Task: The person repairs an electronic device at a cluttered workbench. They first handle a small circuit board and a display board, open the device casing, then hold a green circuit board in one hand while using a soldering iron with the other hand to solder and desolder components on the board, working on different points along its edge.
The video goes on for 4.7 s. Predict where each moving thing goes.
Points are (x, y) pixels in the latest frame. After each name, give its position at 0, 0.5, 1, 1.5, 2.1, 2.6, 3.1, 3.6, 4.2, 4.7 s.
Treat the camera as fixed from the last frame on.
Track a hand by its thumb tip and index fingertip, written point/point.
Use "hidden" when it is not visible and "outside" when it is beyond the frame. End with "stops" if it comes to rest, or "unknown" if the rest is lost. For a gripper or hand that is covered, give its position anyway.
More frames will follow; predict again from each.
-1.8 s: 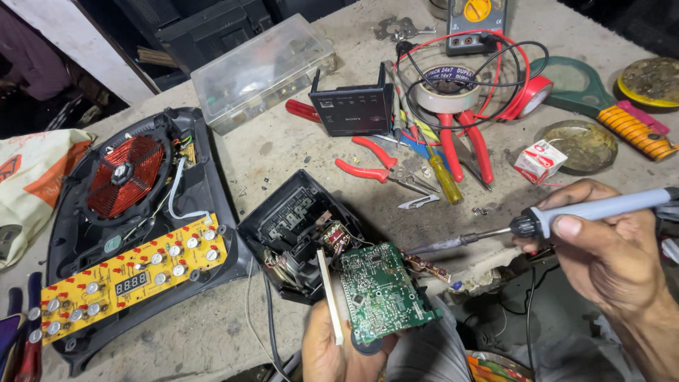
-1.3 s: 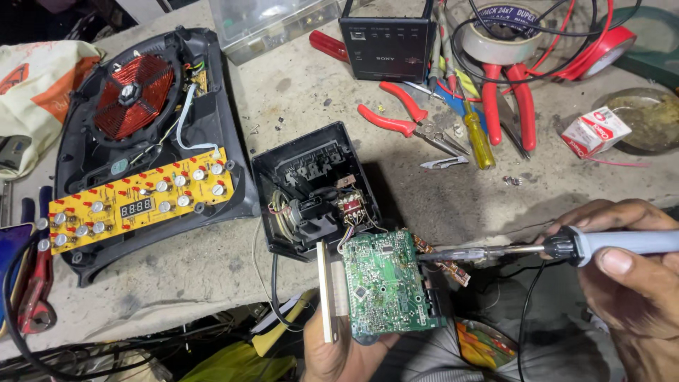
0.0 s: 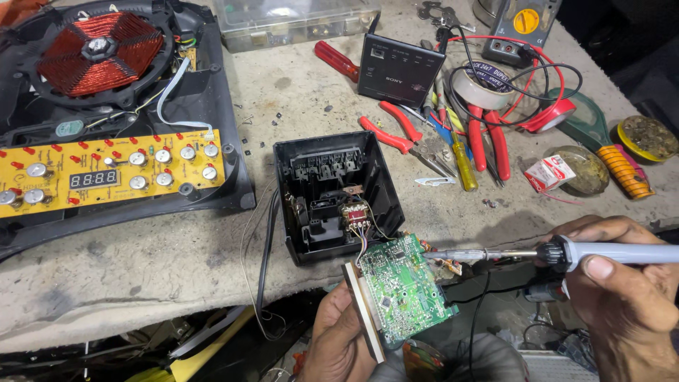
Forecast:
green circuit board with attached display: (401, 290) (405, 287) (408, 287) (408, 285) (410, 285) (411, 286) (410, 284) (413, 284) (404, 285) (386, 280)
soldering iron with grey-blue handle: (562, 254) (570, 262) (574, 265) (577, 261) (579, 264) (579, 271) (574, 266) (578, 262) (570, 249) (513, 274)
left hand: (360, 299)/(381, 263) (368, 297)/(389, 260) (368, 296)/(390, 259) (363, 295)/(390, 257) (364, 297)/(391, 259) (366, 293)/(391, 261) (369, 296)/(393, 256) (368, 294)/(394, 257) (375, 290)/(389, 264) (384, 300)/(376, 268)
right hand: (598, 267)/(582, 254) (604, 277)/(599, 269) (619, 281)/(595, 261) (620, 276)/(597, 259) (621, 279)/(602, 260) (619, 286)/(610, 274) (615, 281)/(605, 265) (620, 280)/(605, 263) (599, 312)/(614, 261) (408, 330)/(512, 310)

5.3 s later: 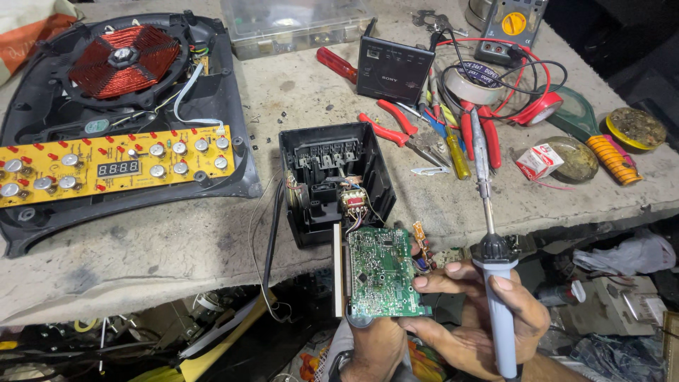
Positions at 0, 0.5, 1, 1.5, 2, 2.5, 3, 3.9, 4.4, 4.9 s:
soldering iron with grey-blue handle: (494, 255) (570, 259) (549, 276) (544, 280) (541, 286) (546, 289) (589, 284) hidden hidden (600, 224)
left hand: (409, 282)/(404, 256) (403, 269)/(409, 246) (399, 273)/(399, 246) (412, 280)/(409, 254) (407, 275)/(405, 250) (408, 275)/(406, 247) (386, 295)/(383, 275) (311, 320)/(305, 312) (241, 195)/(237, 184) (247, 115)/(246, 115)
right hand: (407, 327)/(502, 279) (609, 293)/(609, 265) (583, 294)/(581, 279) (572, 299)/(572, 280) (569, 302)/(568, 275) (577, 306)/(574, 278) (627, 306)/(631, 293) unknown

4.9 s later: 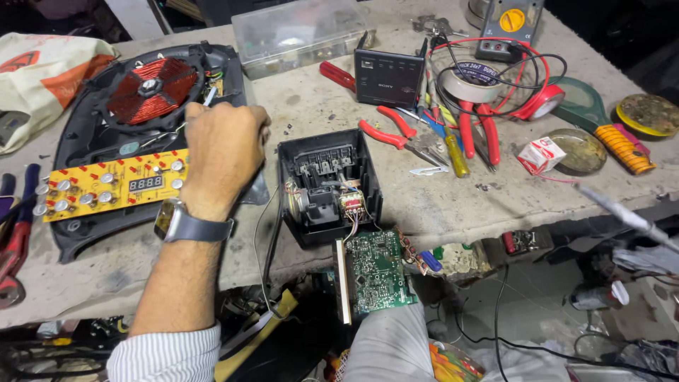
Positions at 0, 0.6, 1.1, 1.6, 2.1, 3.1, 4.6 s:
green circuit board with attached display: (375, 273) (377, 273) (408, 243) (420, 224) (389, 266) (387, 265) (413, 263)
soldering iron with grey-blue handle: (631, 218) (467, 256) (541, 165) (529, 133) (511, 229) (553, 231) (633, 267)
left hand: (261, 130)/(259, 130) (286, 285)/(308, 274) (359, 273)/(375, 251) (400, 250)/(424, 234) (323, 247)/(408, 227) (401, 329)/(425, 243) (431, 294)/(414, 246)
right hand: (614, 293)/(675, 271) (413, 314)/(466, 280) (474, 247)/(549, 191) (488, 212)/(550, 143) (454, 291)/(526, 258) (477, 312)/(557, 261) outside

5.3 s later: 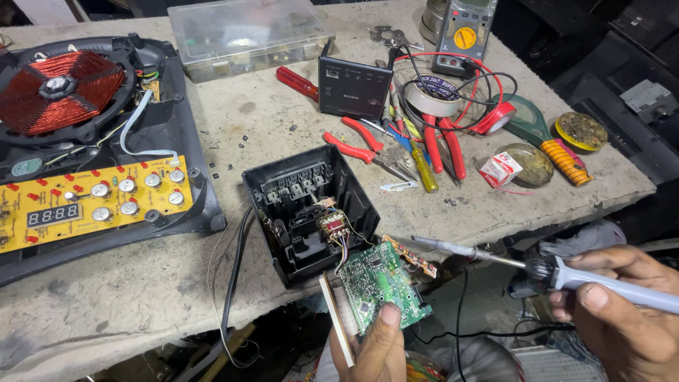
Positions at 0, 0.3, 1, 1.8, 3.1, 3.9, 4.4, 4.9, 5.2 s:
green circuit board with attached display: (380, 288) (382, 288) (374, 301) stops
soldering iron with grey-blue handle: (546, 272) (532, 269) (531, 279) (520, 278) (521, 280) (524, 287) (522, 286) (533, 293) (532, 286)
left hand: (389, 310)/(357, 273) (394, 315)/(358, 281) (391, 333)/(366, 295) (396, 332)/(381, 308) (392, 322)/(373, 270) (394, 323)/(372, 272) (391, 325)/(372, 275) (392, 324)/(378, 278) (393, 318)/(377, 276)
right hand: (593, 291)/(583, 272) (571, 285)/(562, 261) (577, 287)/(553, 272) (563, 287)/(543, 270) (565, 292)/(545, 271) (563, 300)/(548, 278) (566, 296)/(548, 281) (577, 303)/(558, 285) (584, 293)/(561, 284)

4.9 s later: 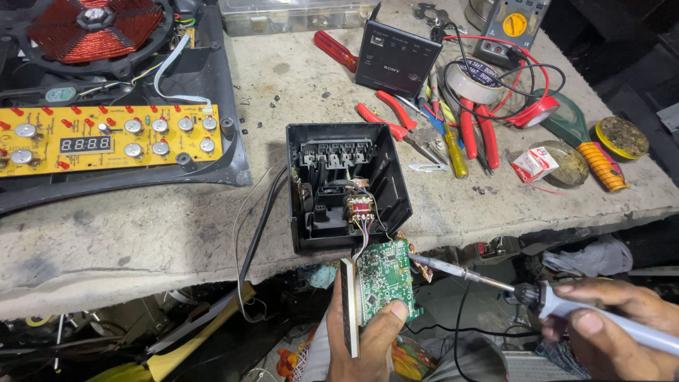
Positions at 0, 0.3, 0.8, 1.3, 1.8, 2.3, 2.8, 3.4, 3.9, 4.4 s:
left hand: (396, 308)/(387, 261) (398, 302)/(386, 259) (399, 305)/(380, 254) (397, 306)/(383, 255) (396, 306)/(381, 255) (394, 309)/(381, 254) (395, 308)/(382, 256) (392, 305)/(360, 258) (377, 291)/(374, 258) (374, 296)/(371, 258)

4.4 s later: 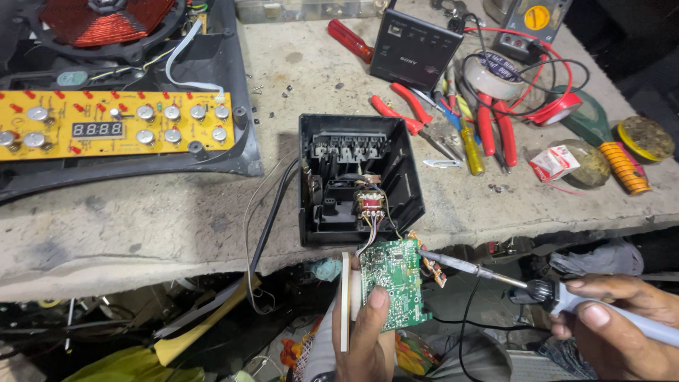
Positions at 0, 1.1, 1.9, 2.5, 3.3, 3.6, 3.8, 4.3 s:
left hand: (380, 292)/(378, 254) (404, 307)/(397, 252) (410, 309)/(393, 258) (404, 307)/(387, 259) (405, 309)/(380, 252) (404, 310)/(379, 252) (402, 313)/(381, 253) (404, 310)/(383, 257)
right hand: (596, 313)/(583, 293) (600, 305)/(589, 292) (593, 314)/(576, 297) (589, 315)/(573, 295) stops

